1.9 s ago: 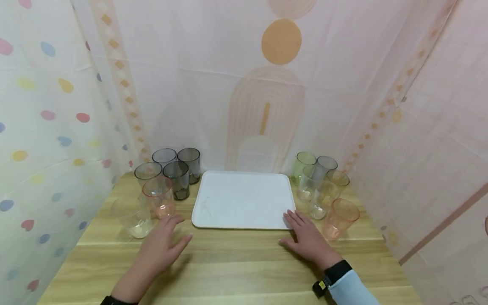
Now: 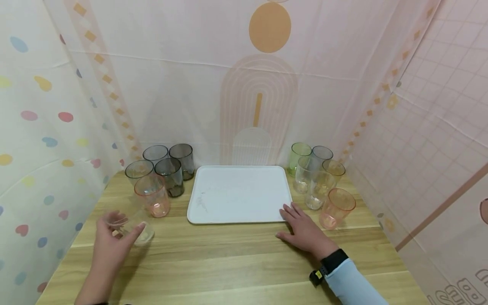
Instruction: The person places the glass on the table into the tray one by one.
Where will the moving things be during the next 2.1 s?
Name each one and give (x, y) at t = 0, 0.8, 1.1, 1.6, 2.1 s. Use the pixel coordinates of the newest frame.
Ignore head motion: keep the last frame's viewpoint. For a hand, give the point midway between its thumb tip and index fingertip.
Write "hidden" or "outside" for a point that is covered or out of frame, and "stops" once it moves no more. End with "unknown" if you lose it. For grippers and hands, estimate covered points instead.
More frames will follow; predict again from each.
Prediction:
clear glass: (130, 223) (188, 212) (193, 201) (202, 180) (207, 164)
left hand: (122, 216) (179, 209) (184, 198) (190, 176) (196, 160)

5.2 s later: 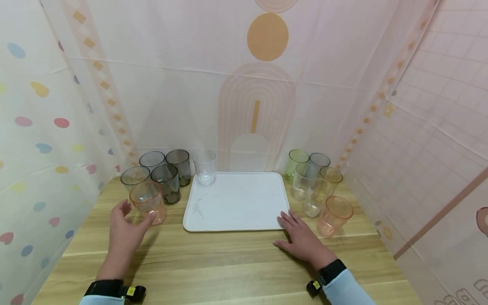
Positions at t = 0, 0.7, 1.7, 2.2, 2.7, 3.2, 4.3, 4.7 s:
pink glass: (149, 202) (148, 203) (176, 196) (193, 191) (199, 183) stops
left hand: (130, 205) (140, 201) (167, 195) (183, 190) (189, 185) (190, 183) (180, 193) (142, 197)

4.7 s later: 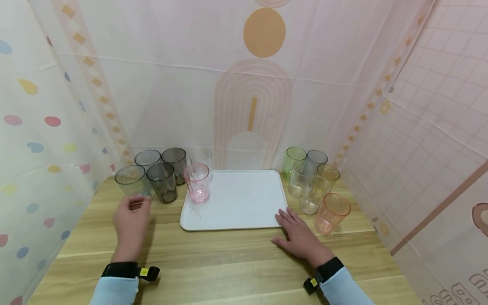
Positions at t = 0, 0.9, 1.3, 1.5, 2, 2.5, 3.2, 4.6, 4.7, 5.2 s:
blue glass with dark rim: (133, 184) (134, 184) (132, 187) (131, 189) (145, 198) (171, 200) (190, 202) stops
left hand: (138, 196) (127, 184) (125, 185) (125, 188) (139, 196) (162, 198) (180, 199) (179, 210) (181, 211) (184, 216)

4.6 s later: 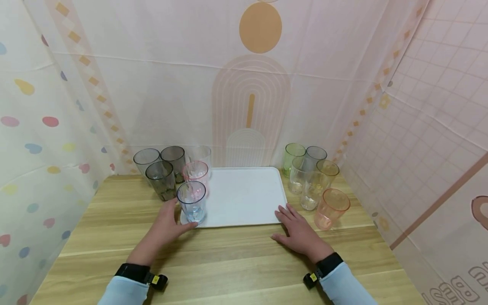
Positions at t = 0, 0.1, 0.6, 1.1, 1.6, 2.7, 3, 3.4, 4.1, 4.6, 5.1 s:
pink glass: (331, 209) (331, 209) (331, 209) (331, 209) (331, 209) (331, 209) (324, 210) (298, 204) (248, 205) (235, 197) (228, 178)
right hand: (262, 222) (262, 222) (263, 222) (275, 226) (322, 228) (320, 205) (312, 206) (285, 203) (237, 204) (223, 195) (217, 175)

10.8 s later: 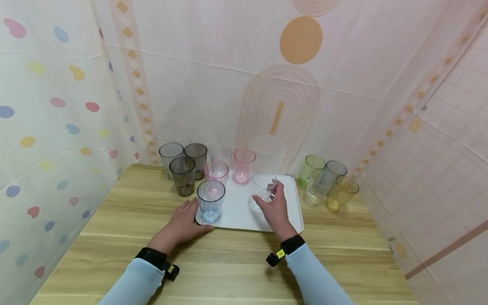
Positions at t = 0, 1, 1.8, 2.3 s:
clear glass: (262, 193) (243, 180) stops
right hand: (252, 187) (233, 178) stops

